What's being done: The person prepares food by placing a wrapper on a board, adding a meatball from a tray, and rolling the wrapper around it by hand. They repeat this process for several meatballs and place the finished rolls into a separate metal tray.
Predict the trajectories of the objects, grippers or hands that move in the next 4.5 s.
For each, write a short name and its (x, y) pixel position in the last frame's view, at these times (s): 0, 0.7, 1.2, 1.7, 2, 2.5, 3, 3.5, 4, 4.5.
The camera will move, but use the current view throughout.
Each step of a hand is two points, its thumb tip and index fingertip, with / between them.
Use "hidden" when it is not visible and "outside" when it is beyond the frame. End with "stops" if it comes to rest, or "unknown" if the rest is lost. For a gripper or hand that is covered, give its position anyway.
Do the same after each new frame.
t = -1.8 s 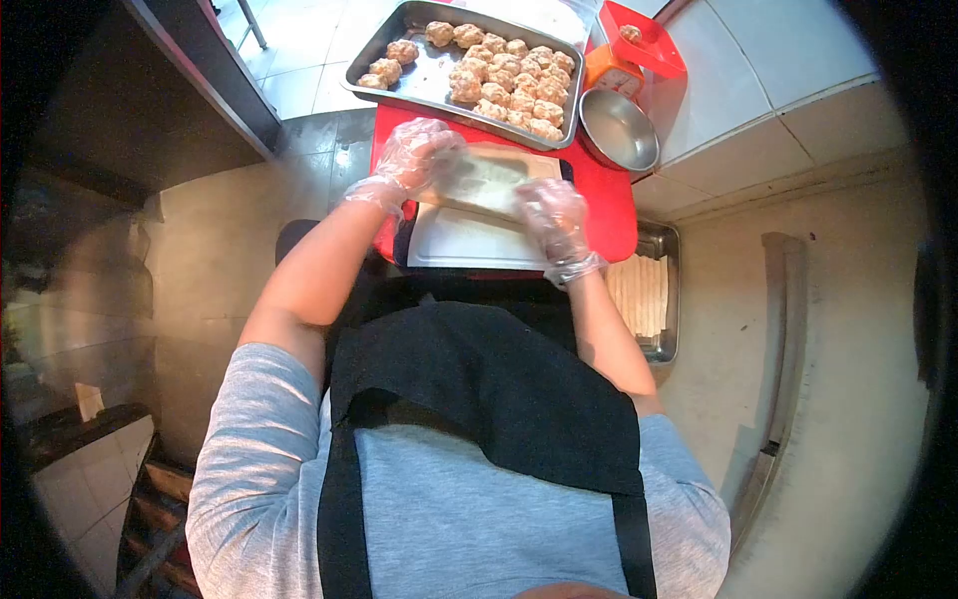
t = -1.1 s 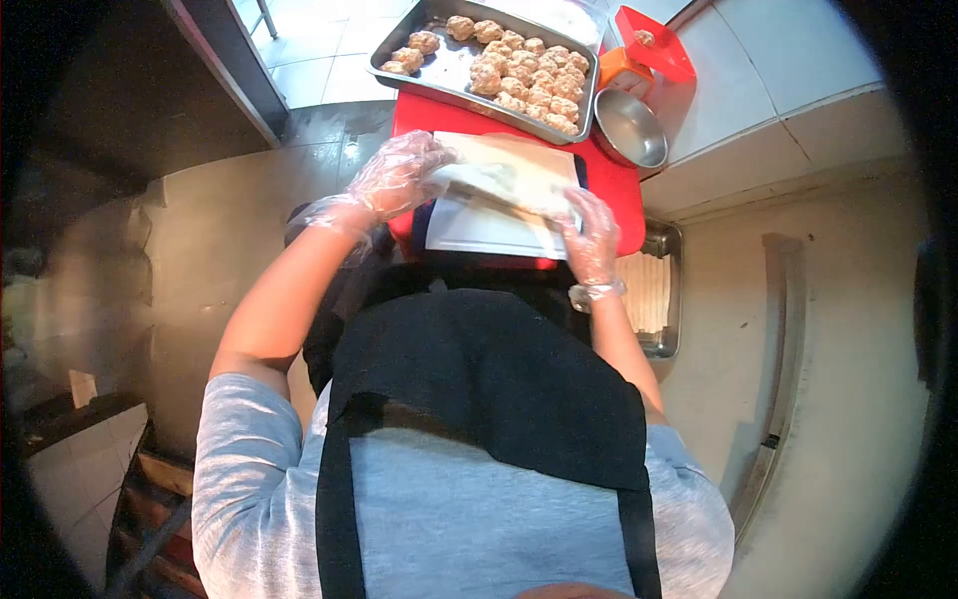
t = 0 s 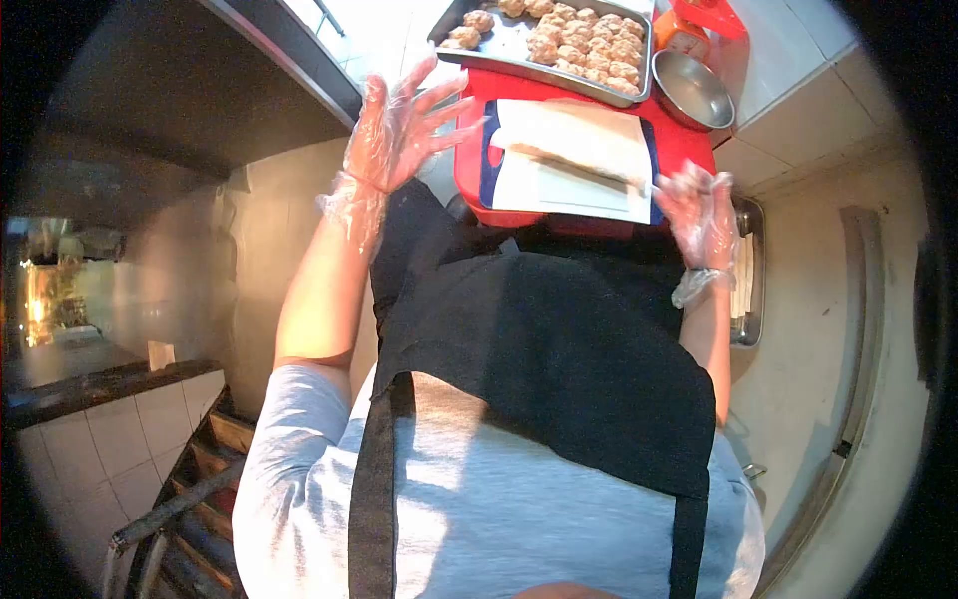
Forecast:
clear plastic glove: (386, 142) (352, 202) (485, 116) (480, 184) (490, 158) (467, 196) (646, 147) (654, 235) (659, 231) (677, 219)
left hand: (363, 79)/(441, 66) (335, 145)/(369, 133) (488, 43)/(498, 67) (494, 151)/(503, 144) (519, 125)/(533, 130) (491, 172)/(504, 149) (401, 256)/(406, 216) (467, 241)/(465, 231) (552, 210)/(559, 186) (528, 195)/(544, 187)
right hand: (725, 182)/(690, 163) (636, 197)/(647, 176) (502, 168)/(515, 157) (514, 165)/(516, 167) (495, 192)/(494, 175) (500, 166)/(502, 170) (693, 150)/(691, 144) (702, 241)/(708, 236) (712, 237)/(717, 234) (738, 236)/(741, 223)

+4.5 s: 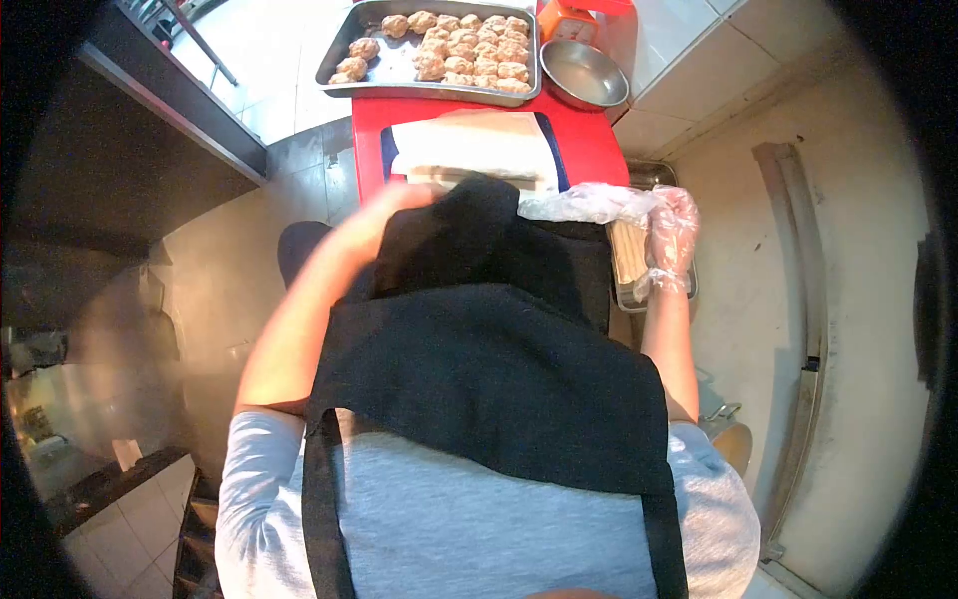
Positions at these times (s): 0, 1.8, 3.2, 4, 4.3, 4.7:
clear plastic glove: (588, 204) (606, 233) hidden hidden hidden hidden
left hand: (437, 220)/(451, 207) (315, 271)/(341, 247) unknown

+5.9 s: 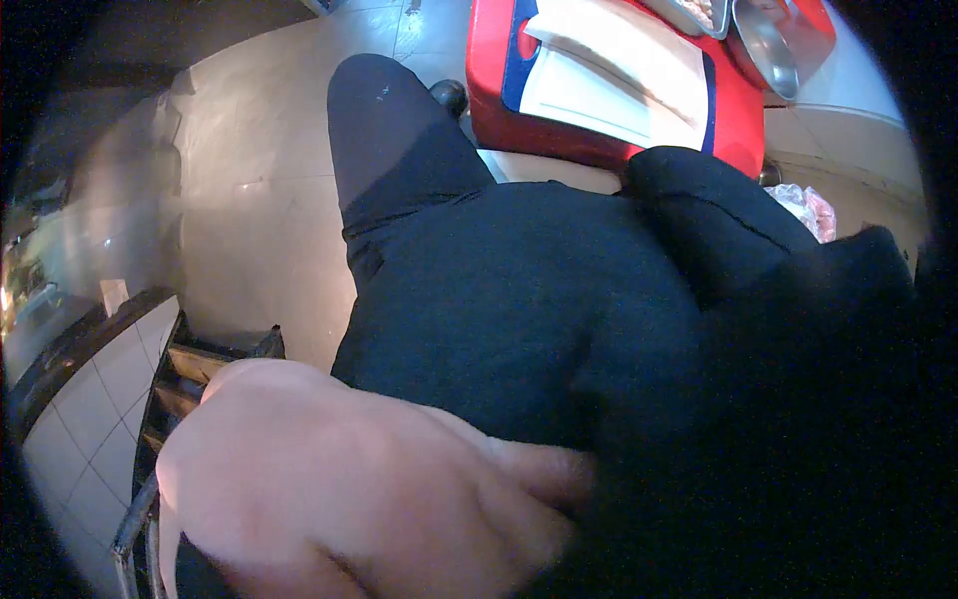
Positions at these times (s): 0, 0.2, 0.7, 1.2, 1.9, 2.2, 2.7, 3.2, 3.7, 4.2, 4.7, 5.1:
clear plastic glove: (787, 201) (773, 200) (736, 199) (738, 199) (745, 199) (752, 198) (734, 197) (734, 196) (749, 189) (756, 111) (714, 37) (638, 27)
right hand: (798, 202)/(803, 193) (794, 199)/(800, 190) (796, 193)/(804, 183) (795, 199)/(801, 186) (801, 197)/(804, 189) (807, 196)/(809, 190) (798, 191)/(796, 182) (799, 188)/(795, 177) (793, 159)/(790, 157) (806, 76)/(817, 99) (765, 9)/(776, 7) (761, 22)/(736, 7)

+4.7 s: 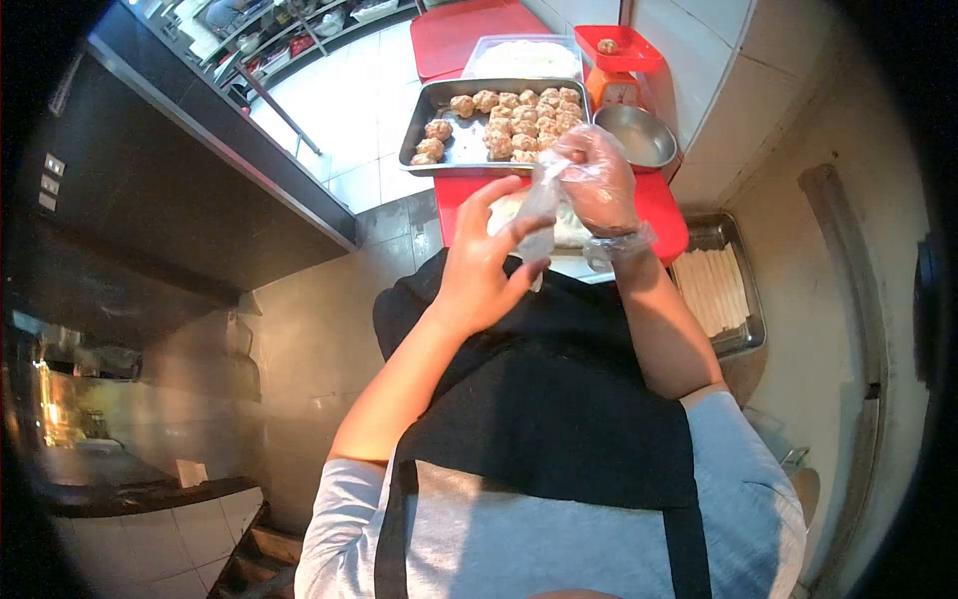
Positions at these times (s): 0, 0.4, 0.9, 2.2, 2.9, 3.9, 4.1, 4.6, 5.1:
clear plastic glove: (539, 210) (503, 235) (553, 206) (513, 300) (532, 202) (531, 174) (527, 166) (495, 172) (495, 193)
left hand: (523, 245)/(525, 214) (484, 210)/(483, 191) (466, 310)/(462, 283) (490, 301)/(490, 284) (505, 218)/(521, 211) (521, 185)/(528, 171) (513, 176)/(524, 165) (485, 142)/(503, 134) (490, 152)/(534, 150)
right hand: (553, 162)/(560, 149) (558, 171)/(546, 173) (587, 174)/(565, 170) (530, 298)/(531, 271) (569, 196)/(543, 179) (526, 202)/(522, 183) (523, 201)/(517, 183) (489, 236)/(482, 225) (534, 170)/(530, 155)

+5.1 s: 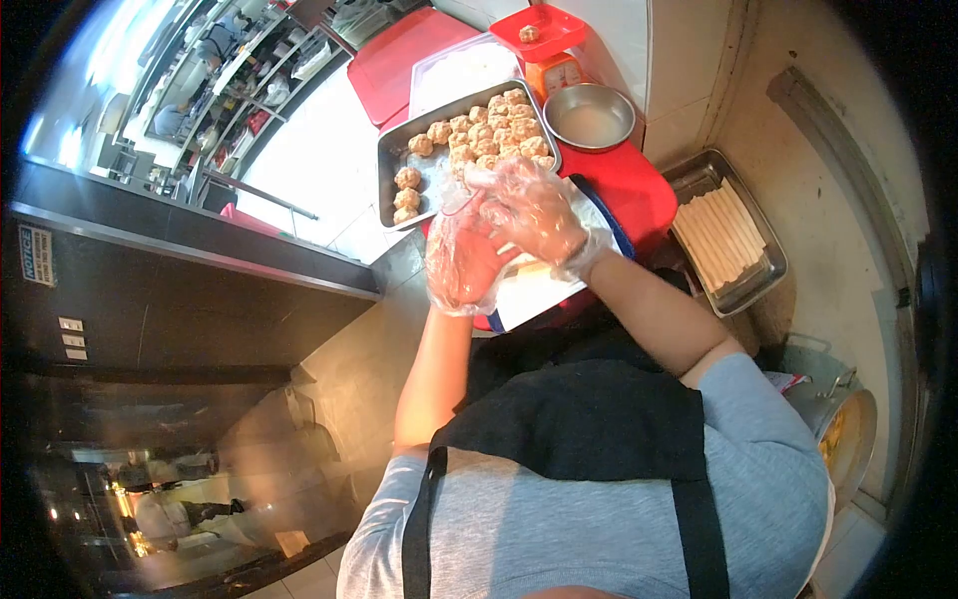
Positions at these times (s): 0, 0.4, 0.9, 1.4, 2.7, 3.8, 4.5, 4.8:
clear plastic glove: (464, 252) (486, 256) (489, 236) (465, 226) (440, 241) (450, 227) (408, 245) (433, 259)
left hand: (446, 215)/(487, 190) (466, 233)/(504, 225) (455, 246)/(487, 212) (444, 232)/(463, 213) (393, 249)/(427, 208) (370, 197)/(423, 133) (311, 230)/(372, 134) (336, 235)/(400, 139)
right hand: (490, 219)/(481, 205) (510, 168)/(498, 174) (542, 111)/(532, 102) (470, 280)/(468, 275) (457, 285)/(460, 247) (440, 323)/(439, 311) (477, 324)/(477, 326) (481, 321)/(467, 309)

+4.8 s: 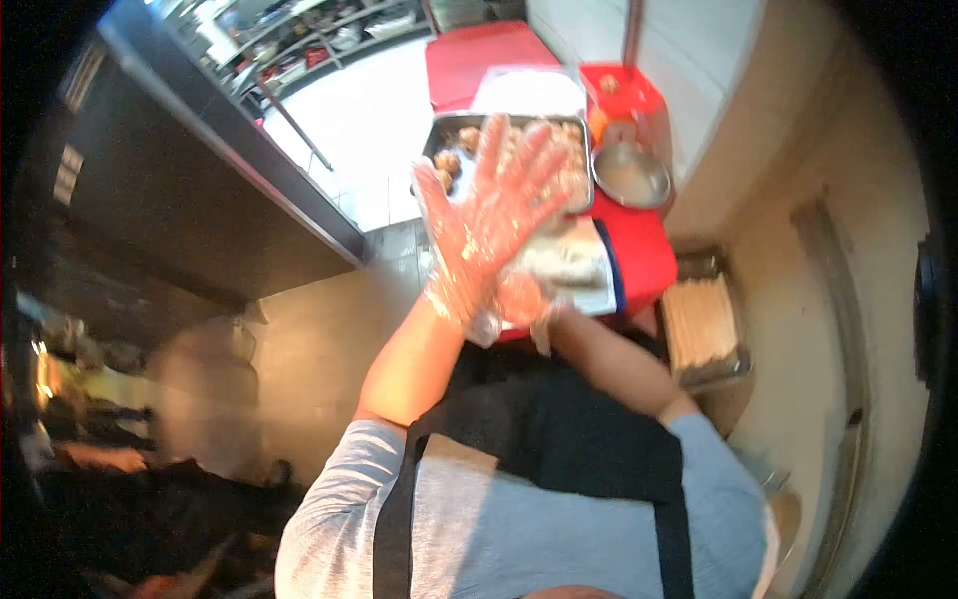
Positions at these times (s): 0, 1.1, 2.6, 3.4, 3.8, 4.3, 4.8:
pale spring roll wrapper with filling: (561, 255) (561, 255) (544, 266) (535, 268) (538, 262) (537, 266) (545, 270)
clear plastic glove: (482, 225) (421, 313) hidden hidden hidden hidden hidden
left hand: (405, 167)/(502, 115) (339, 288)/(466, 219) (545, 259)/(550, 247) (516, 256)/(530, 244) (513, 253)/(526, 242) (511, 252)/(525, 241) (517, 242)/(507, 233)
right hand: (476, 310)/(465, 294) (447, 374)/(427, 323) (552, 298)/(549, 280) (550, 303)/(552, 284) (517, 299)/(518, 286) (497, 297)/(496, 283) (495, 302)/(487, 283)

